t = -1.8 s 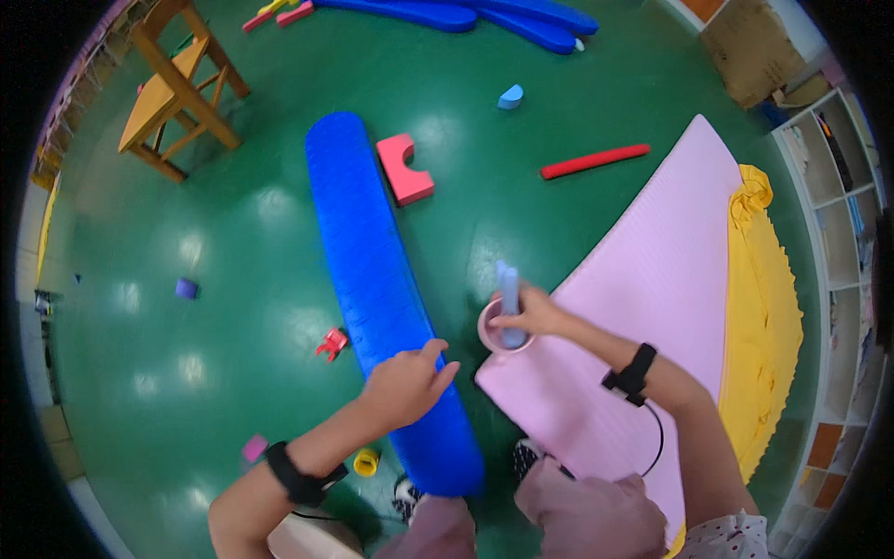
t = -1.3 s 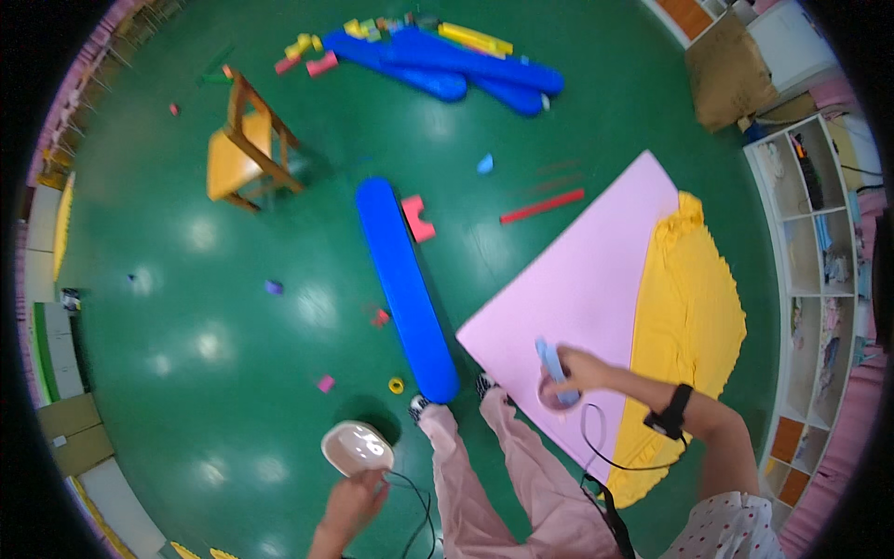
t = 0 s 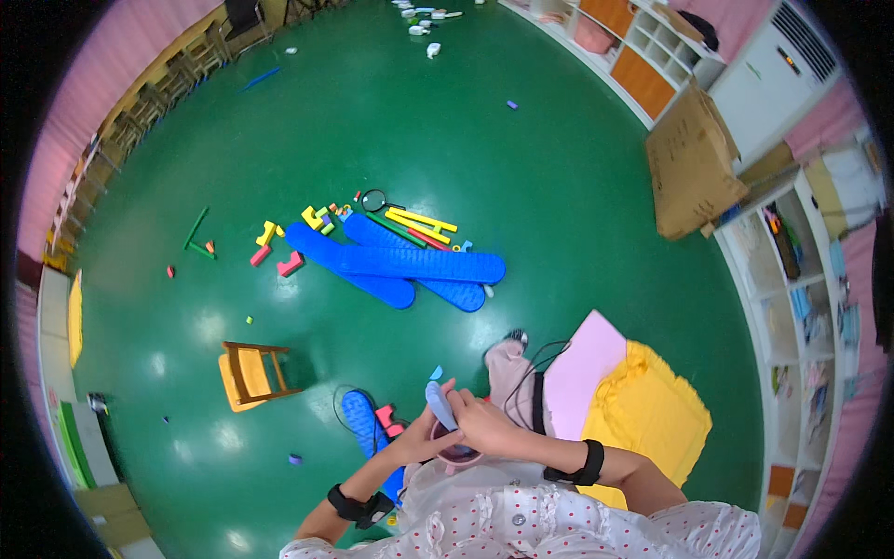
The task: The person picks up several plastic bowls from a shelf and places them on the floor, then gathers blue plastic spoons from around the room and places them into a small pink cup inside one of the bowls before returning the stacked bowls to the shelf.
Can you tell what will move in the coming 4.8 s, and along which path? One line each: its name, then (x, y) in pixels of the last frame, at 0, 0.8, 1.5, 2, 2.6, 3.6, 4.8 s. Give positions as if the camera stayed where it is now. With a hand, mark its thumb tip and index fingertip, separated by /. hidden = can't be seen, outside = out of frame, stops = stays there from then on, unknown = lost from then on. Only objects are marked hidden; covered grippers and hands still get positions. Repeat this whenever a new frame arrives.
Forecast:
small pink two-handled cup: (457, 443) (384, 336) (474, 371) (483, 353) (448, 311) (532, 277) (490, 275)
bunch of blue plastic spoons: (441, 408) (356, 348) (457, 388) (462, 354) (469, 305) (529, 310) (468, 317)
pale teal plastic spoon: (489, 291) (489, 291) (489, 291) (487, 281) (475, 205) (504, 260) hidden
left hand: (462, 433)/(448, 382) (372, 338)/(360, 336) (465, 372)/(455, 380) (476, 352)/(470, 364) (465, 310)/(449, 298) (529, 286)/(505, 310) (480, 277)/(463, 290)
right hand: (452, 431)/(448, 391) (581, 226)/(579, 218) (501, 242)/(499, 242) (480, 281)/(485, 275) (481, 207)/(481, 203) (515, 244)/(511, 258) (464, 313)/(436, 335)

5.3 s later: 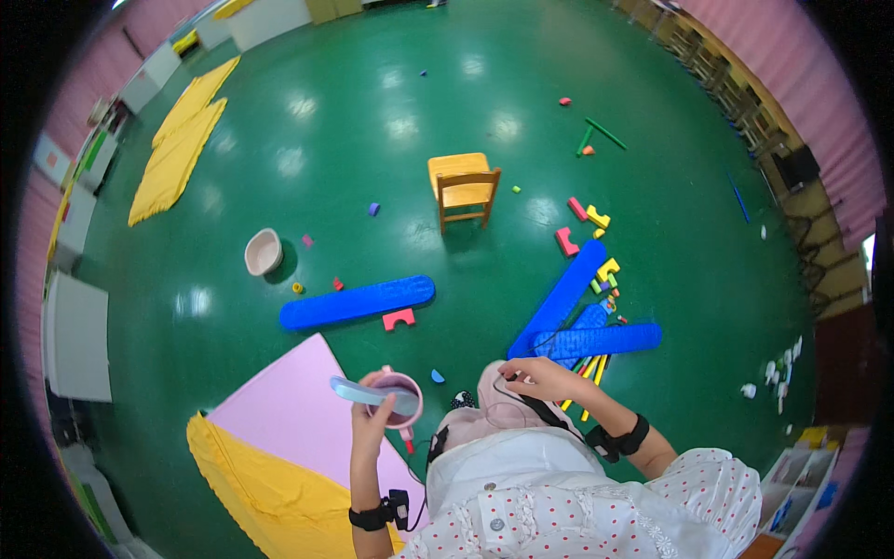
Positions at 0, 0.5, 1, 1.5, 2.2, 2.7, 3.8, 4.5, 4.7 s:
small pink two-handled cup: (395, 401) (332, 294) (286, 236) (234, 166) (250, 201) (277, 243) (287, 244) (183, 247) (152, 258)
bunch of blue plastic spoons: (369, 395) (303, 306) (262, 263) (228, 182) (257, 201) (281, 240) (284, 239) (182, 238) (151, 250)
pale teal plastic spoon: (366, 395) (301, 309) (261, 265) (222, 184) (259, 222) (276, 238) (285, 237) (183, 236) (152, 248)
beige plastic bowl: (263, 252) (263, 252) (263, 252) (263, 252) (263, 252) (263, 252) (283, 250) (178, 255) (147, 266)
left hand: (393, 398)/(380, 375) (329, 298)/(317, 288) (276, 236)/(276, 233) (236, 161)/(228, 163) (259, 210)/(253, 214) (279, 246)/(275, 251) (305, 260)/(308, 270) (186, 266)/(187, 276) (158, 278)/(161, 289)
right hand: (510, 389)/(503, 373) (464, 229)/(460, 225) (311, 156)/(302, 160) (225, 149)/(210, 147) (240, 197)/(239, 200) (272, 233)/(271, 234) (282, 223)/(281, 223) (191, 210)/(193, 215) (154, 225)/(155, 231)

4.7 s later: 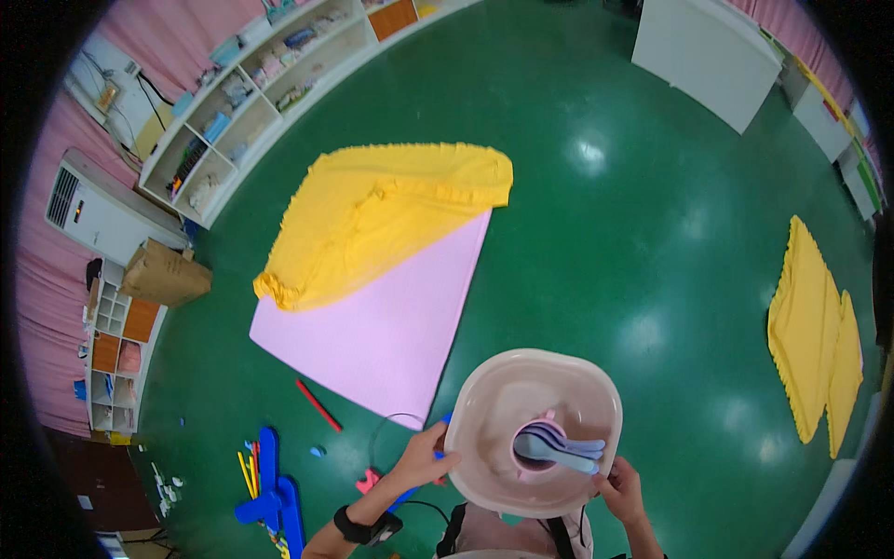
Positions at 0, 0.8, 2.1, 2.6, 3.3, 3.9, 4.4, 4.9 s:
small pink two-handled cup: (539, 447) (495, 80) outside outside (295, 19) (237, 32) (231, 39) (224, 45)
bunch of blue plastic spoons: (562, 447) (495, 63) outside outside (290, 18) (234, 29) (220, 47) (218, 49)
pale teal plastic spoon: (557, 456) (490, 71) outside outside (293, 19) (236, 25) hidden hidden
beige plastic bowl: (534, 432) (491, 65) outside outside (296, 18) (238, 34) (221, 52) (219, 52)
left hand: (457, 461)/(454, 443) (457, 113)/(445, 127) outside (370, 1)/(368, 5) (294, 27)/(293, 30) (226, 43)/(227, 45) (210, 61)/(208, 65) (214, 60)/(209, 59)
right hand: (596, 476)/(598, 460) (551, 82)/(559, 88) outside outside (312, 15)/(311, 17) (246, 24)/(247, 27) (226, 42)/(227, 41) (226, 41)/(223, 40)

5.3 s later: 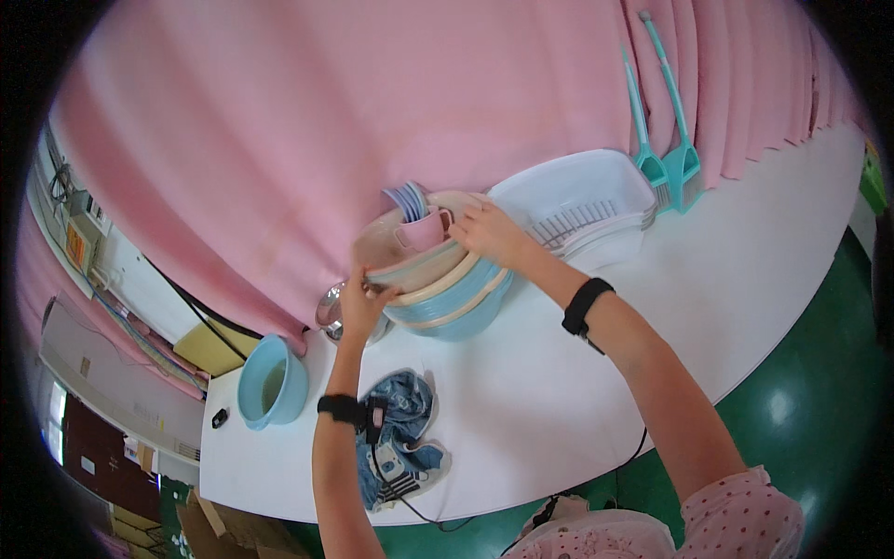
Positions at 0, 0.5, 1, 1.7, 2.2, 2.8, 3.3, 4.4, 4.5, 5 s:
small pink two-handled cup: (422, 231) (548, 227) hidden hidden hidden hidden hidden hidden hidden hidden
bunch of blue plastic spoons: (408, 201) (534, 198) hidden hidden hidden hidden hidden hidden hidden hidden
beige plastic bowl: (415, 245) (531, 238) hidden hidden hidden hidden hidden hidden hidden hidden
left hand: (393, 291)/(369, 269) (357, 356)/(360, 325) unknown
right hand: (464, 241)/(459, 234) (644, 440)/(637, 423) unknown

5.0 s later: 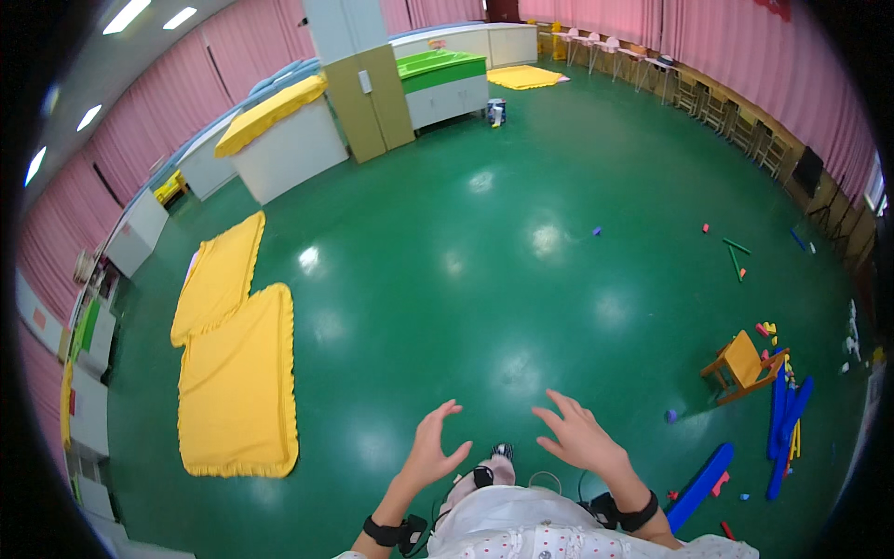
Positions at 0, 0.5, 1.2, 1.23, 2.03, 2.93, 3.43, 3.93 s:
left hand: (478, 447)/(463, 406) (555, 239)/(551, 225) (547, 133)/(541, 129) (551, 130)/(545, 126) (553, 90)/(547, 90) (564, 66)/(559, 66) (565, 60)/(562, 59) (554, 57)/(551, 57)
right hand: (551, 444)/(549, 413) (619, 250)/(623, 240) (592, 129)/(593, 128) (593, 127)/(594, 127) (593, 81)/(593, 82) (600, 69)/(602, 71) (596, 60)/(598, 61) (583, 55)/(584, 56)

